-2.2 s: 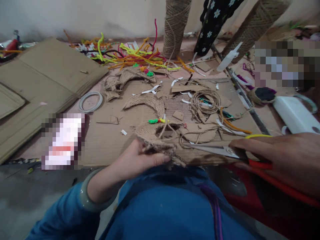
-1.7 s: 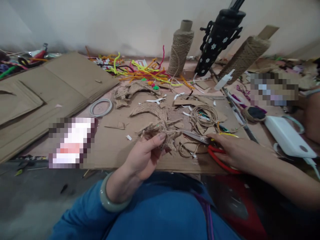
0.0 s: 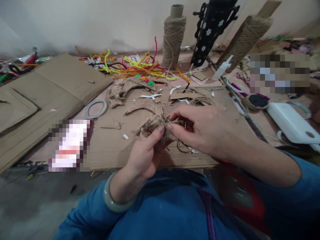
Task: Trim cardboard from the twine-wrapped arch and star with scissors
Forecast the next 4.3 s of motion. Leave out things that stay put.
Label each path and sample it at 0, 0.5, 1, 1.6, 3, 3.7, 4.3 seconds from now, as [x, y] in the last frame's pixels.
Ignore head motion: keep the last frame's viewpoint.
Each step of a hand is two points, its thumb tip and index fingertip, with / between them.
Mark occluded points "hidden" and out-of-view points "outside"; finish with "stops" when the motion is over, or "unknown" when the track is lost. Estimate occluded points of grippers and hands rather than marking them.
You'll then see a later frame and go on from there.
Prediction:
twine-wrapped arch and star ornament: [160, 127] [159, 133] [165, 135] [163, 133] [162, 131] [151, 146] [147, 143]
left hand: [165, 125]/[165, 121] [173, 137]/[174, 130] [164, 144]/[161, 133] [163, 140]/[162, 134] [173, 138]/[170, 135] [155, 152]/[157, 145] [143, 157]/[145, 158]
right hand: [172, 125]/[170, 124] [180, 139]/[177, 139] [175, 142]/[179, 142] [174, 141]/[175, 141] [174, 138]/[175, 139] [160, 143]/[146, 127] [166, 132]/[156, 131]

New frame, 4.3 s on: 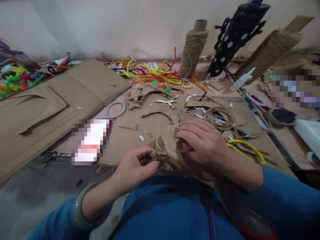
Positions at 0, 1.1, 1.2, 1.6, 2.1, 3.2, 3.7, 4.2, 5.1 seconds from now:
twine-wrapped arch and star ornament: [166, 148] [174, 146] [178, 142] [182, 136] [180, 137] [183, 139] [184, 140] [186, 143] [191, 143]
left hand: [162, 162]/[163, 163] [173, 153]/[173, 157] [178, 150]/[181, 143] [187, 148]/[181, 131] [185, 142]/[183, 139] [188, 145]/[187, 139] [187, 145]/[186, 141] [192, 149]/[186, 149] [191, 138]/[185, 142]
right hand: [186, 139]/[175, 137] [181, 152]/[180, 155] [185, 149]/[182, 150] [193, 139]/[193, 145] [190, 141]/[189, 145] [190, 144]/[193, 150] [192, 144]/[189, 141] [194, 141]/[189, 144] [190, 131]/[190, 135]

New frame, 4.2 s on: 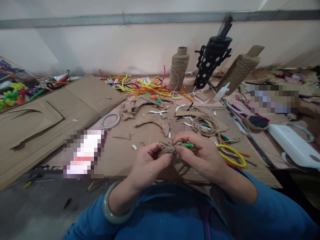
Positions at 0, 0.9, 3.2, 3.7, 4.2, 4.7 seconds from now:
red and yellow handled scissors: [229, 155] [229, 155] [220, 154] [205, 166] [207, 171] [207, 170]
twine-wrapped arch and star ornament: [171, 149] [175, 148] [175, 158] [175, 167] [174, 178] [177, 177]
left hand: [176, 154]/[172, 155] [173, 143]/[170, 148] [169, 163]/[166, 156] [166, 166]/[163, 160] [164, 174]/[163, 165] [166, 176]/[161, 166]
right hand: [177, 146]/[174, 149] [174, 138]/[175, 142] [210, 161]/[205, 149] [198, 178]/[192, 160] [203, 190]/[194, 171] [197, 182]/[189, 165]

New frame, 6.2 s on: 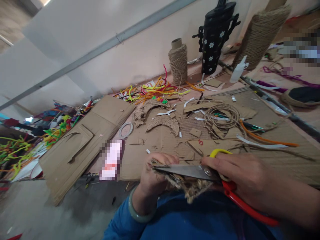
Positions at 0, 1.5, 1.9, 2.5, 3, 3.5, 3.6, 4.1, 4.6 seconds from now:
red and yellow handled scissors: [214, 175] [233, 144] [225, 140] [240, 144] stops
twine-wrapped arch and star ornament: [181, 182] [182, 167] [184, 167] [189, 174] [199, 159] [197, 157] [195, 156] [196, 156] [190, 161]
left hand: [167, 169]/[166, 171] [173, 162]/[173, 156] [181, 164]/[179, 158] [191, 172]/[195, 172] [196, 167]/[193, 143] [194, 158]/[192, 151] [196, 158]/[190, 153] [191, 154]/[188, 150] [195, 156]/[193, 151]
right hand: [213, 174]/[207, 173] [227, 152]/[225, 139] [236, 142]/[232, 132] [198, 164]/[198, 165] [214, 143]/[214, 148] [210, 138]/[209, 139] [208, 139]/[207, 141] [207, 140]/[205, 141] [200, 152]/[199, 153]

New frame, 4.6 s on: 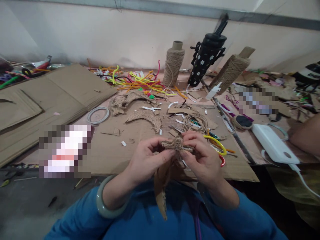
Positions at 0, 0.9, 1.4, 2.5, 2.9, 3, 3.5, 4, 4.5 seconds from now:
red and yellow handled scissors: [213, 145] [213, 145] [213, 145] [213, 145] [198, 142] [198, 142] [224, 146] [214, 165] [211, 163]
twine-wrapped arch and star ornament: [171, 157] [174, 150] [176, 146] [171, 148] [174, 150] [173, 151] [179, 161] [179, 171] [178, 168]
left hand: [177, 152]/[176, 147] [178, 154]/[180, 146] [175, 146]/[174, 141] [174, 147]/[170, 142] [176, 154]/[177, 147] [175, 156]/[179, 149] [172, 162]/[179, 162] [178, 171]/[181, 171] [176, 166]/[175, 162]
right hand: [181, 149]/[181, 150] [186, 151]/[185, 153] [190, 136]/[191, 138] [192, 151]/[191, 139] [205, 148]/[200, 144] [206, 148]/[201, 143] [214, 153]/[209, 138] [211, 173]/[200, 160] [210, 165]/[192, 154]

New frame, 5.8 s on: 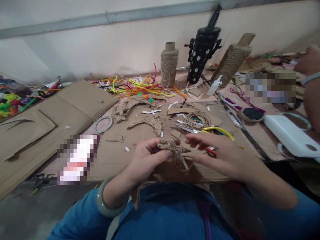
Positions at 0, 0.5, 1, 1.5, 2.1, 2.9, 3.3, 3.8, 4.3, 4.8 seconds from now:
twine-wrapped arch and star ornament: [171, 149] [156, 140] [138, 133] [81, 114] [96, 111] [117, 108] [116, 104] [124, 87] [127, 103] [125, 103]
star-shaped cardboard cutout: hidden [184, 138] [183, 138] [185, 138] [184, 137] [166, 151] [163, 154] stops
left hand: [173, 152]/[174, 147] [157, 137]/[158, 140] [136, 124]/[135, 125] [65, 100]/[70, 100] [87, 93]/[90, 93] [110, 85]/[111, 85] [122, 93]/[119, 93] [118, 96]/[114, 97] [125, 119]/[118, 112] [121, 129]/[116, 121]
right hand: [193, 150]/[186, 141] [187, 135]/[189, 144] [187, 137]/[189, 144] [189, 136]/[188, 140] [183, 132]/[184, 133] [174, 148]/[168, 145] [145, 128]/[147, 115] [143, 88]/[142, 87] [129, 99]/[129, 95] [149, 120]/[151, 115]

